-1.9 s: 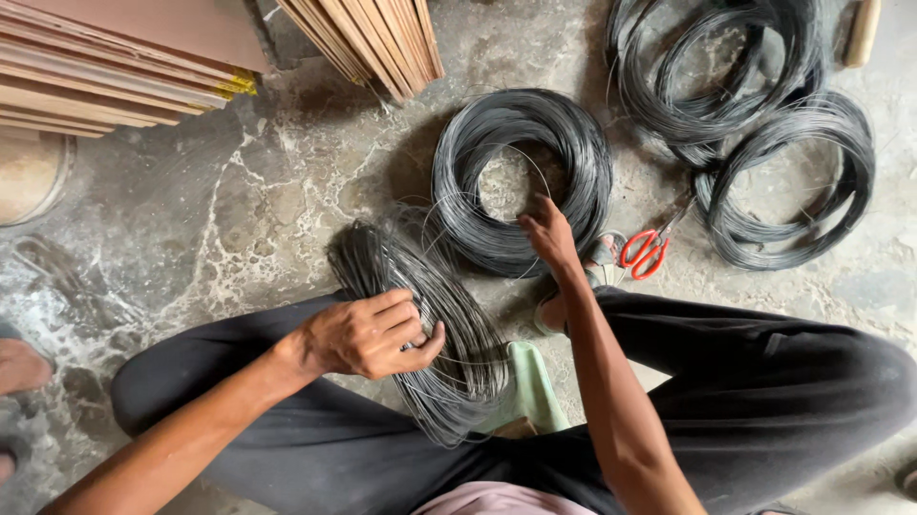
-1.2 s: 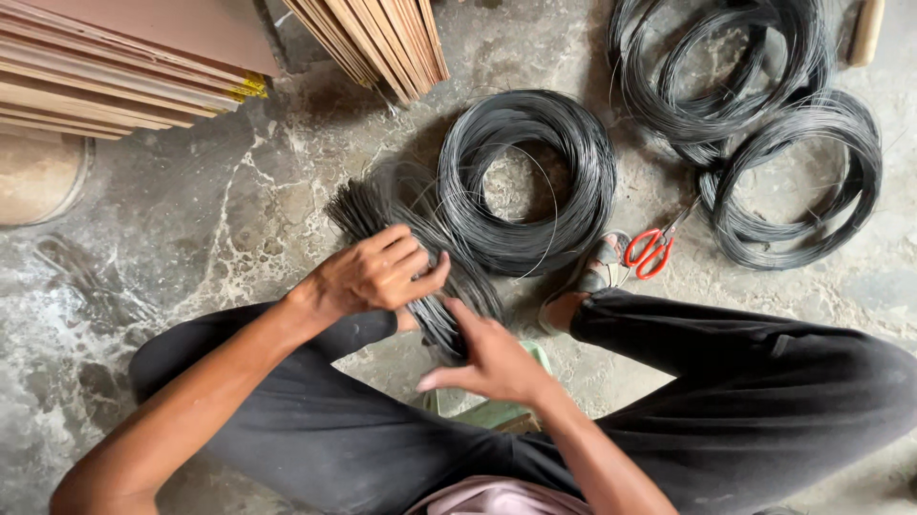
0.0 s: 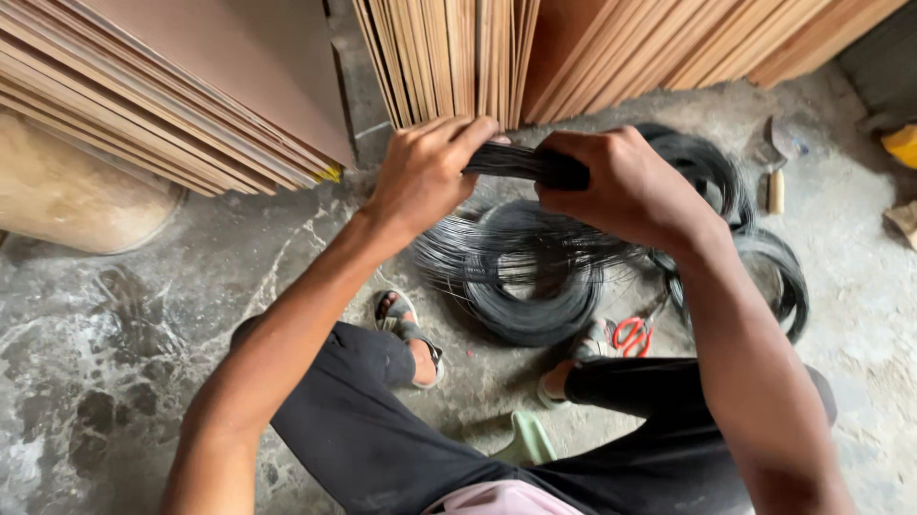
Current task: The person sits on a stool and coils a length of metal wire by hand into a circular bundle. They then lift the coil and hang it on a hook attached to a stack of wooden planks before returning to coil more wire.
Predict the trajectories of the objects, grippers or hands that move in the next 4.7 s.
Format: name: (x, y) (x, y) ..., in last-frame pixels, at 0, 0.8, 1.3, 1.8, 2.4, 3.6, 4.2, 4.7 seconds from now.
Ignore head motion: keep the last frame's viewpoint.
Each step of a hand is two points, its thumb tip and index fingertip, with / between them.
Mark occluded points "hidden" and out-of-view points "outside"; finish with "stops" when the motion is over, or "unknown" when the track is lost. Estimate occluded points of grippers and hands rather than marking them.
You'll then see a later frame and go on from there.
loose hand-wound wire coil: (523, 217) (478, 109) (409, 3) outside outside outside outside outside
left hand: (453, 142)/(499, 127) outside outside outside outside outside outside outside
right hand: (552, 192)/(558, 184) outside unknown

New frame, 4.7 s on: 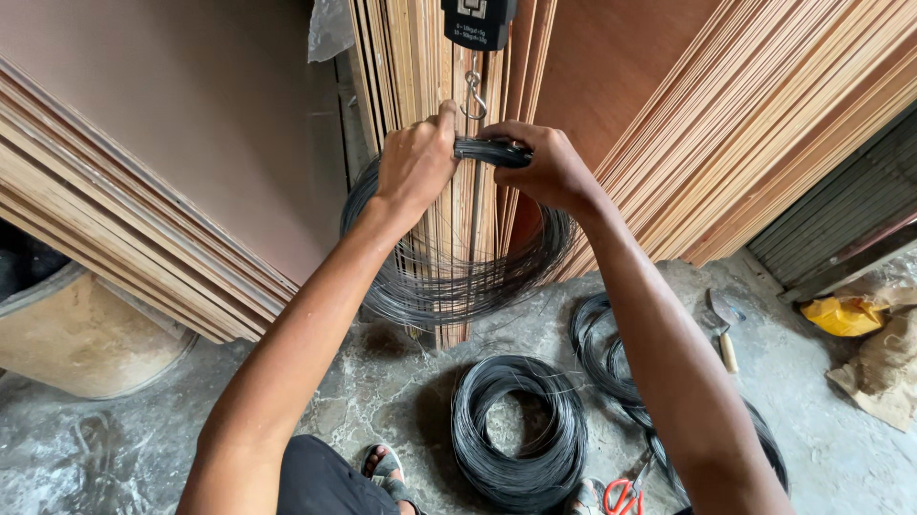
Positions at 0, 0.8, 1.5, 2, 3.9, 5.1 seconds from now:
loose hand-wound wire coil: (457, 232) (456, 231) (455, 229) (452, 230) (461, 228) (473, 252)
black hanging scale with hook: (477, 21) (477, 21) (477, 21) (477, 21) (491, 34) (494, 44)
left hand: (442, 140)/(449, 113) (442, 168)/(453, 110) (435, 166)/(458, 106) (439, 163)/(452, 106) (442, 128)/(457, 122) (461, 155)/(473, 144)
right hand: (497, 177)/(479, 137) (497, 176)/(520, 120) (506, 179)/(531, 127) (498, 181)/(521, 126) (503, 1)/(525, 16) (505, 15)/(549, 39)

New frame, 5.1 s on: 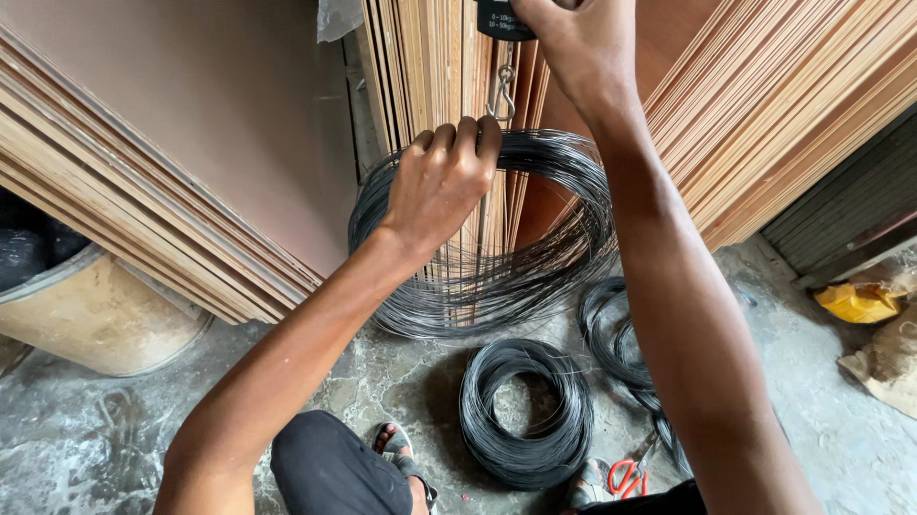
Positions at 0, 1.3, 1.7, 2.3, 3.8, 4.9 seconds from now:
loose hand-wound wire coil: (481, 232) (490, 290) (478, 333) (489, 360) (446, 376) (461, 391)
left hand: (470, 133)/(483, 122) (470, 208)/(483, 201) (482, 284)/(492, 275) (490, 343)/(495, 339) (422, 365)/(434, 370) (456, 390)/(460, 389)

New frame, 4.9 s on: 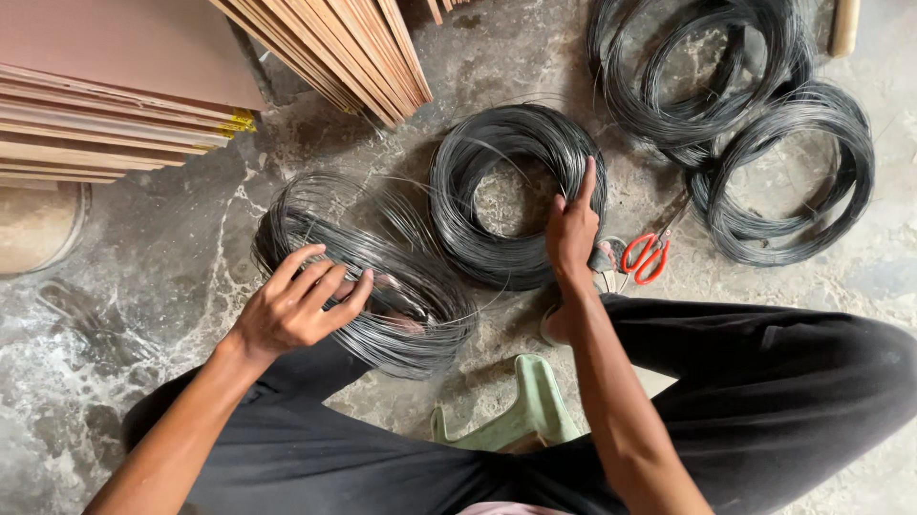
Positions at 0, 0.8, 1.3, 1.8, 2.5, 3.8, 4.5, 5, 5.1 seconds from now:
loose hand-wound wire coil: (365, 279) (393, 295) (376, 281) (374, 278) (379, 281) (377, 269) (402, 265) (436, 265) (436, 265)
left hand: (356, 280)/(364, 275) (384, 295)/(394, 291) (349, 289)/(364, 284) (345, 283)/(358, 276) (358, 278)/(372, 279) (354, 267)/(366, 266) (396, 283)/(409, 281) (446, 281)/(452, 279) (449, 281)/(455, 277)
right hand: (561, 199)/(594, 164) (566, 175)/(561, 169) (580, 193)/(590, 194) (558, 183)/(554, 181) (567, 215)/(620, 193) (580, 211)/(588, 195) (562, 201)/(583, 199) (563, 192)/(562, 193) (558, 200)/(559, 197)

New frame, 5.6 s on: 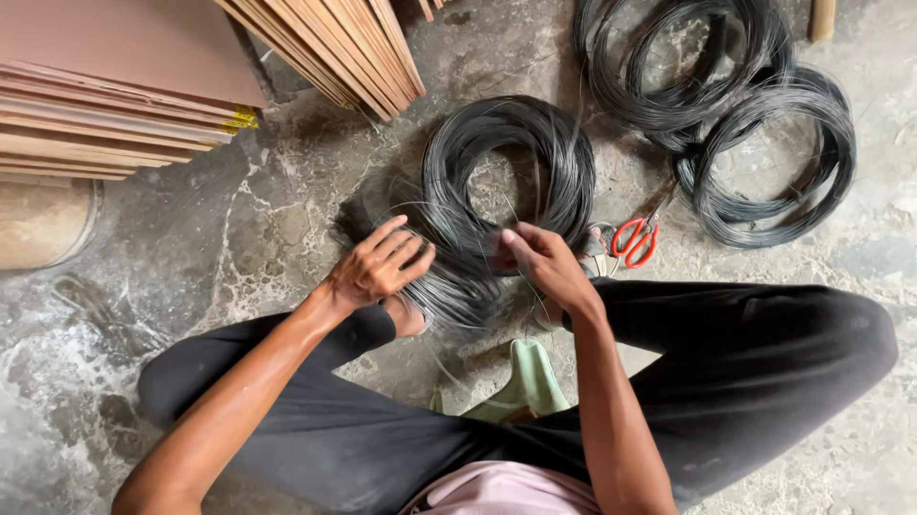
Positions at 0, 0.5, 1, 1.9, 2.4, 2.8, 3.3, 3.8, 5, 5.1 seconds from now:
loose hand-wound wire coil: (420, 257) (380, 279) (343, 268) (333, 243) (332, 241) (371, 260) (404, 252) (375, 241) stops
left hand: (421, 259)/(431, 251) (375, 270)/(384, 267) (336, 268)/(345, 263) (318, 239)/(329, 234) (318, 248)/(330, 244) (369, 281)/(377, 279) (416, 262)/(422, 263) (373, 246)/(381, 249) (386, 260)/(388, 265) (389, 261)/(391, 265)
right hand: (501, 232)/(493, 242) (588, 184)/(584, 184) (605, 174)/(603, 171) (506, 191)/(502, 186) (515, 189)/(538, 192) (494, 172)/(500, 173) (444, 190)/(455, 168) (579, 150)/(586, 168) (474, 194)/(481, 185) (451, 209)/(467, 193)

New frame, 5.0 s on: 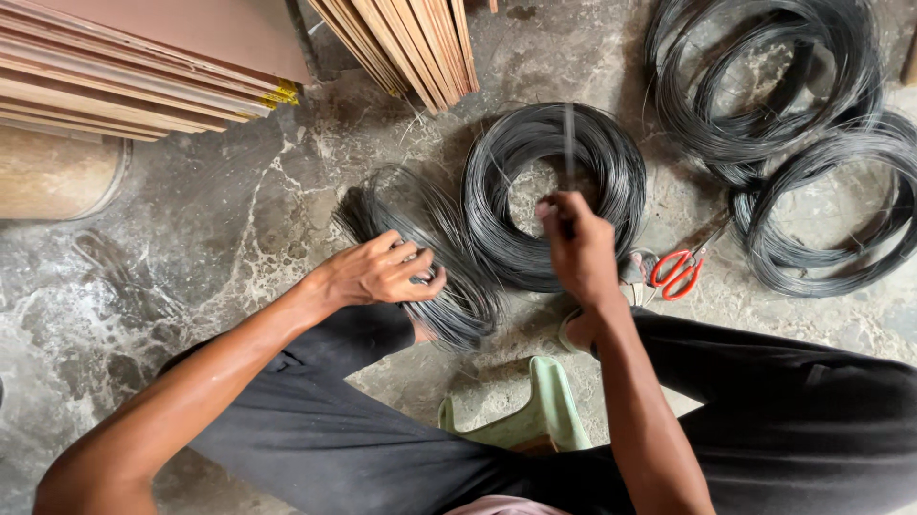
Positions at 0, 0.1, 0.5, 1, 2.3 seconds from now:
loose hand-wound wire coil: (420, 257) (423, 260) (432, 260) (412, 256) (392, 255)
left hand: (432, 275)/(434, 280) (436, 275)/(438, 280) (436, 275)/(441, 280) (400, 260)/(408, 266) (393, 272)/(396, 278)
right hand: (536, 214)/(544, 205) (508, 227)/(528, 212) (503, 222)/(514, 198) (572, 202)/(577, 200) (518, 194)/(522, 191)

